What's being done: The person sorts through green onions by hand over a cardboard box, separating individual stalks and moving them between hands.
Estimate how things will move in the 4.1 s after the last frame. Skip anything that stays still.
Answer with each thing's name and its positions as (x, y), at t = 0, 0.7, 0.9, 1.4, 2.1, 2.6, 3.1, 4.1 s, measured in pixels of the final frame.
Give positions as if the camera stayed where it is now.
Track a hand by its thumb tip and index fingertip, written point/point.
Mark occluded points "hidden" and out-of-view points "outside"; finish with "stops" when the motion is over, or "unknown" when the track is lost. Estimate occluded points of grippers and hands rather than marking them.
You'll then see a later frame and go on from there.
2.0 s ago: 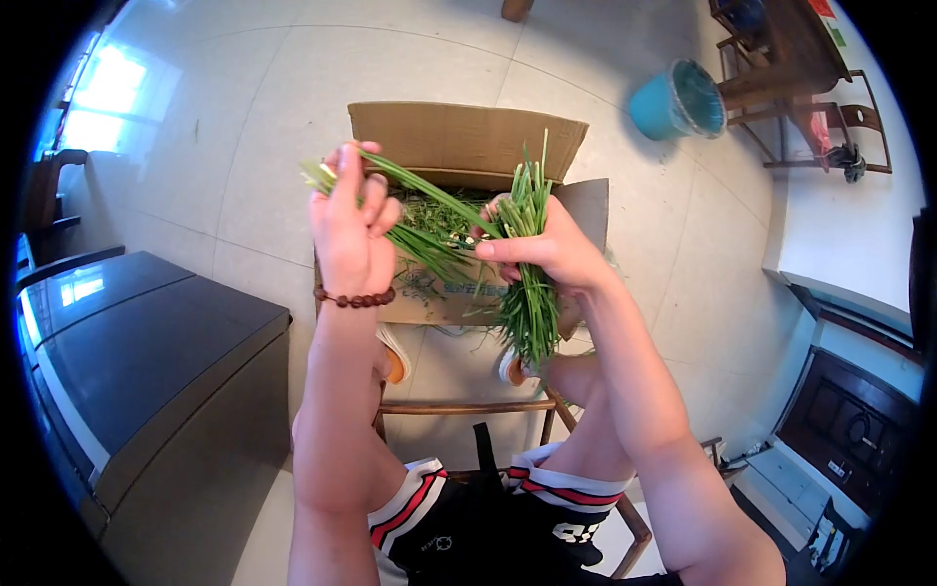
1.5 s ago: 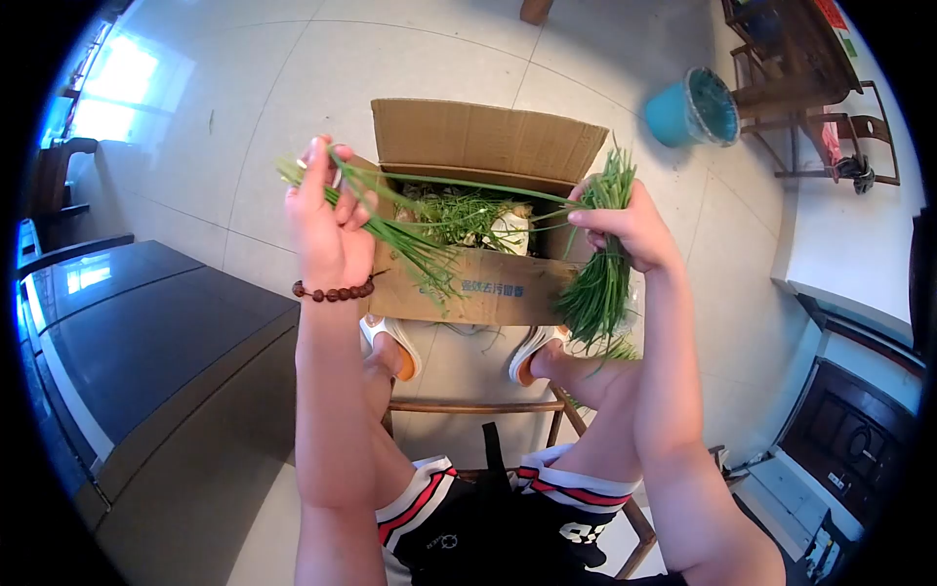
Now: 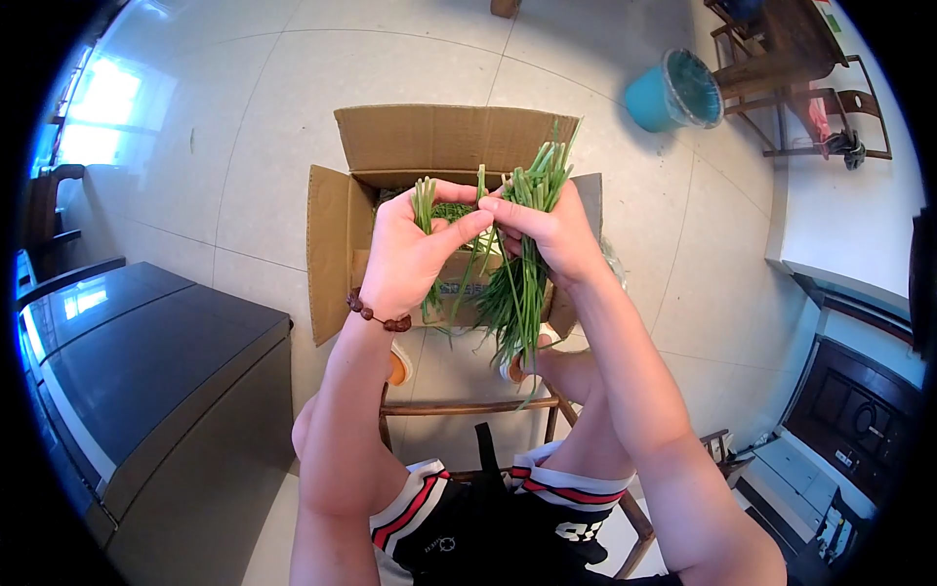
large bunch of green onions: (527, 246) (531, 240) (538, 237) (553, 232) (544, 237) (525, 250) (501, 265) (552, 249)
small bunch of green onions: (427, 242) (429, 240) (427, 241) (426, 242) (417, 237) (413, 240) (413, 237) (326, 235)
single green onion stalk: (477, 234) (473, 215) (471, 212) (467, 206) (434, 230) hidden hidden hidden
left hand: (486, 218)/(479, 202) (472, 203)/(471, 188) (467, 207)/(469, 200) (460, 208)/(466, 210) (431, 187)/(425, 230) (427, 180)/(424, 221) (459, 196)/(458, 190) (284, 159)/(290, 157)
right hand: (486, 201)/(495, 207) (489, 199)/(493, 207) (500, 191)/(505, 199) (523, 176)/(530, 179) (505, 193)/(503, 192) (479, 219)/(479, 209) (443, 246)/(456, 240) (501, 230)/(511, 222)

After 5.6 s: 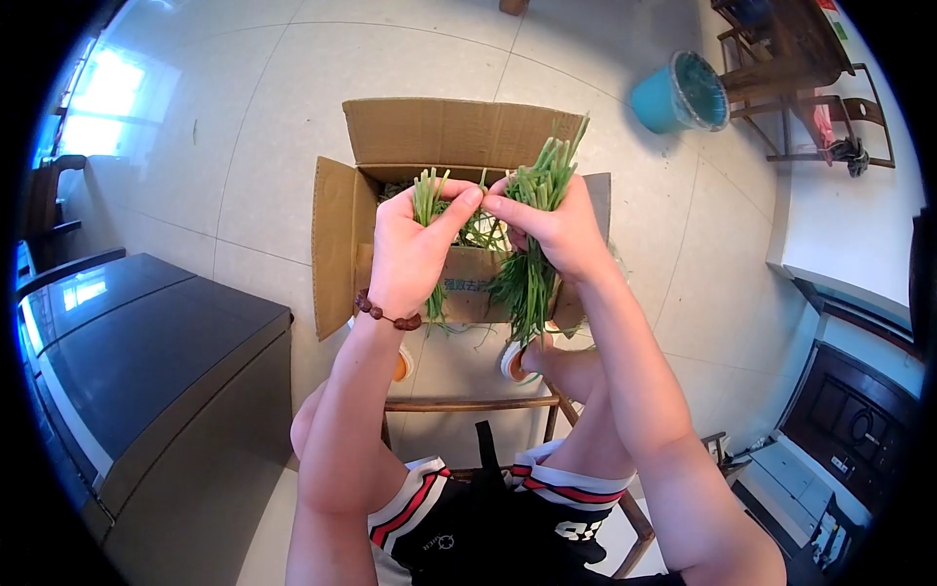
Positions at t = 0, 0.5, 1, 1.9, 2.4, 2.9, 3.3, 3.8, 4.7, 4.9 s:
large bunch of green onions: (536, 234) (532, 243) (533, 243) (532, 251) (529, 257) (518, 249) (514, 251) (515, 248) (527, 233) (526, 233)
small bunch of green onions: (429, 237) (418, 233) (426, 236) (419, 224) (446, 237) (461, 245) (461, 247) (459, 241) (431, 245) (433, 248)
left hand: (468, 195)/(474, 196) (453, 181)/(457, 184) (474, 198)/(476, 187) (408, 159)/(429, 184) (484, 196)/(482, 204) (527, 231)/(508, 227) (515, 233)/(498, 233) (501, 220)/(486, 214) (458, 188)/(464, 194) (457, 186)/(461, 197)
right hand: (489, 201)/(496, 203) (484, 216)/(491, 215) (483, 218)/(495, 217) (486, 207)/(489, 213) (516, 165)/(481, 184) (511, 154)/(489, 177) (519, 147)/(493, 172) (490, 164)/(490, 193) (473, 204)/(481, 201) (476, 202)/(483, 202)

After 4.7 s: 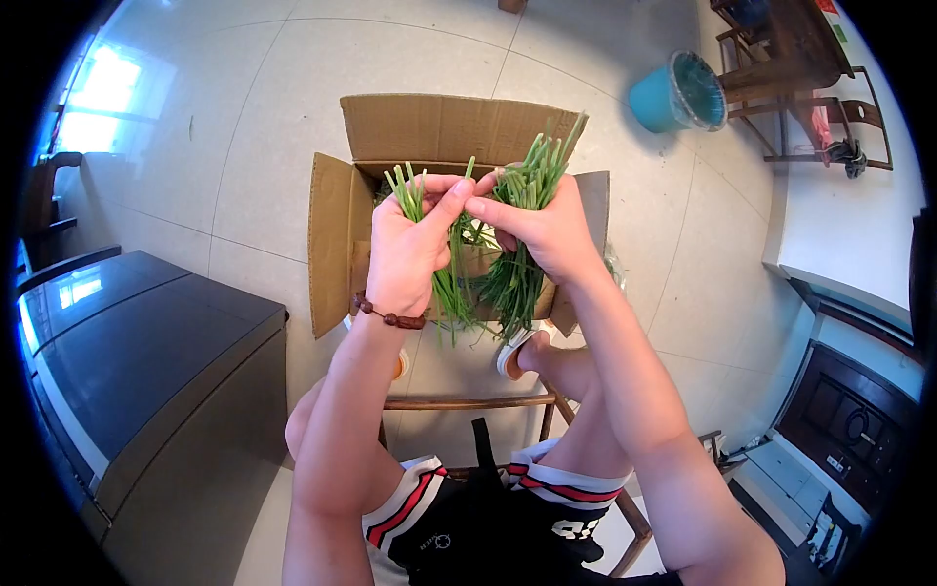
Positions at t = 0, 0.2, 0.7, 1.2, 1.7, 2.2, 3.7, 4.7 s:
large bunch of green onions: (526, 231) (525, 231) (520, 232) (535, 224) (540, 226) (528, 238) (507, 263) (585, 252)
small bunch of green onions: (429, 243) (431, 245) (433, 244) (425, 243) (427, 242) (438, 244) (435, 234) (328, 223)
single green onion stalk: (460, 227) (459, 231) (464, 228) (452, 241) (453, 241) (478, 240) hidden hidden
left hand: (457, 186)/(462, 191) (456, 183)/(459, 195) (467, 191)/(476, 182) (466, 201)/(466, 193) (456, 193)/(470, 189) (474, 203)/(479, 202) (495, 205)/(482, 192) (263, 146)/(279, 146)
right hand: (471, 202)/(480, 199) (474, 199)/(482, 200) (485, 185)/(487, 190) (511, 165)/(513, 167) (511, 170)/(514, 170) (486, 189)/(492, 193) (461, 228)/(468, 208) (543, 212)/(552, 207)

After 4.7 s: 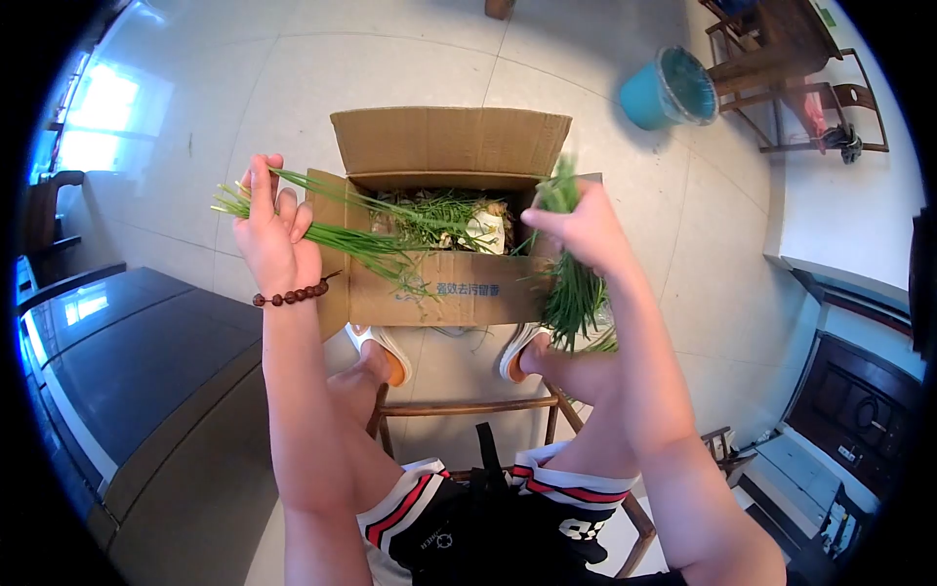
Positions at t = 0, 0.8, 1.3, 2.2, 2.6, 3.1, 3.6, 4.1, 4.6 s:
large bunch of green onions: (571, 252) (560, 245) (538, 247) (474, 257) (541, 337) outside outside outside outside
small bunch of green onions: (319, 234) (463, 240) (440, 252) (384, 247) (354, 285) outside outside outside outside
single green onion stalk: (359, 199) (515, 226) (480, 229) hidden hidden hidden hidden hidden hidden
left hand: (255, 164)/(271, 164) (499, 196)/(502, 199) (471, 204)/(475, 211) (374, 171)/(388, 197) (323, 198)/(360, 260) outside outside outside outside
right hand: (528, 214)/(537, 210) (518, 204)/(520, 210) (496, 205)/(500, 213) (418, 223)/(425, 227) (496, 286)/(502, 277) outside outside outside outside

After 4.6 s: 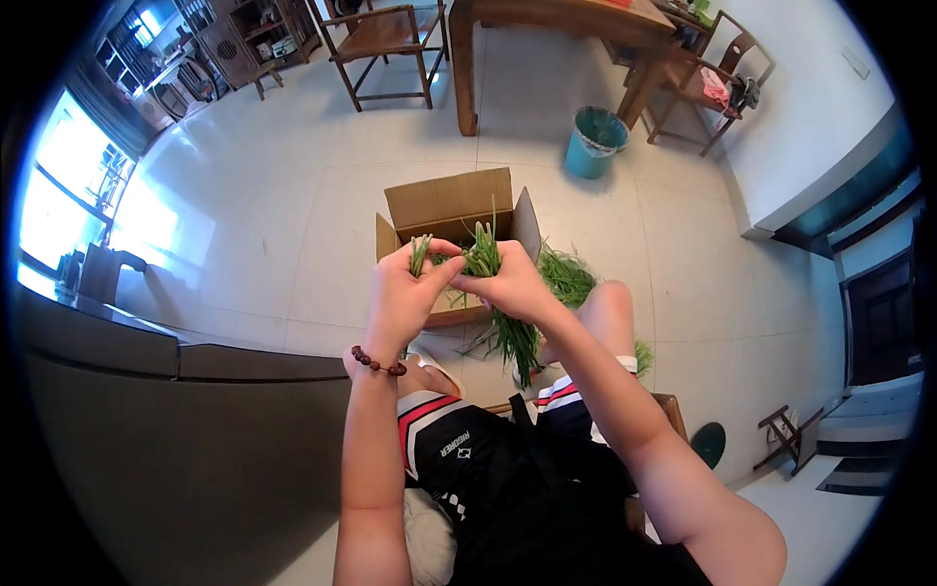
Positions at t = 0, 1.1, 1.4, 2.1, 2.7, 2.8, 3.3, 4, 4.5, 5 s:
large bunch of green onions: (499, 297) (473, 214) (468, 196) (474, 200) (500, 187) (488, 184) (472, 190) stops
small bunch of green onions: (419, 275) (431, 201) (430, 197) (410, 201) (399, 202) (411, 198) (430, 201) (415, 205) (432, 203) (441, 210)
single green onion stalk: hidden hidden hidden (430, 181) (423, 186) (432, 192) (452, 188) (452, 187) (455, 187) (462, 182)
left hand: (453, 257)/(452, 257) (443, 175)/(448, 181) (442, 175)/(448, 180) (403, 168)/(413, 170) (391, 170)/(399, 173) (414, 172)/(423, 175) (449, 182)/(450, 186) (426, 181)/(425, 185) (450, 184)/(450, 187) (456, 189)/(457, 192)
right hand: (454, 281)/(462, 278) (447, 216)/(455, 216) (446, 200)/(451, 200) (454, 207)/(456, 206) (486, 176)/(486, 178) (472, 177)/(471, 179) (454, 181)/(459, 186) (452, 186)/(457, 189) (456, 178)/(460, 182) (461, 171)/(465, 176)

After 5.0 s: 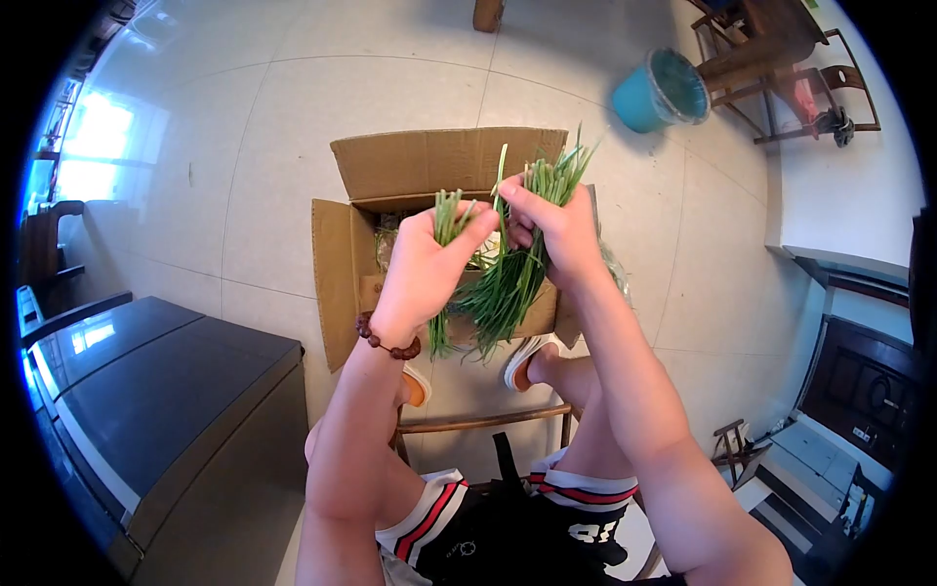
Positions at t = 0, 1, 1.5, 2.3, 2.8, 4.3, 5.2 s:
large bunch of green onions: (527, 246) (521, 252) (531, 266) (527, 264) (537, 254) (573, 246) (531, 254)
small bunch of green onions: (442, 264) (432, 245) (405, 242) (441, 255) (442, 241) (311, 232) (436, 247)
single green onion stalk: (499, 205) (470, 237) hidden hidden hidden hidden hidden
left hand: (483, 218)/(482, 217) (460, 187)/(472, 204) (415, 171)/(424, 211) (471, 201)/(477, 201) (488, 199)/(493, 200) (241, 170)/(258, 163) (480, 196)/(484, 193)
right hand: (505, 184)/(510, 191) (473, 222)/(475, 226) (495, 214)/(506, 221) (489, 236)/(494, 235) (503, 216)/(504, 222) (543, 196)/(546, 200) (484, 224)/(491, 231)

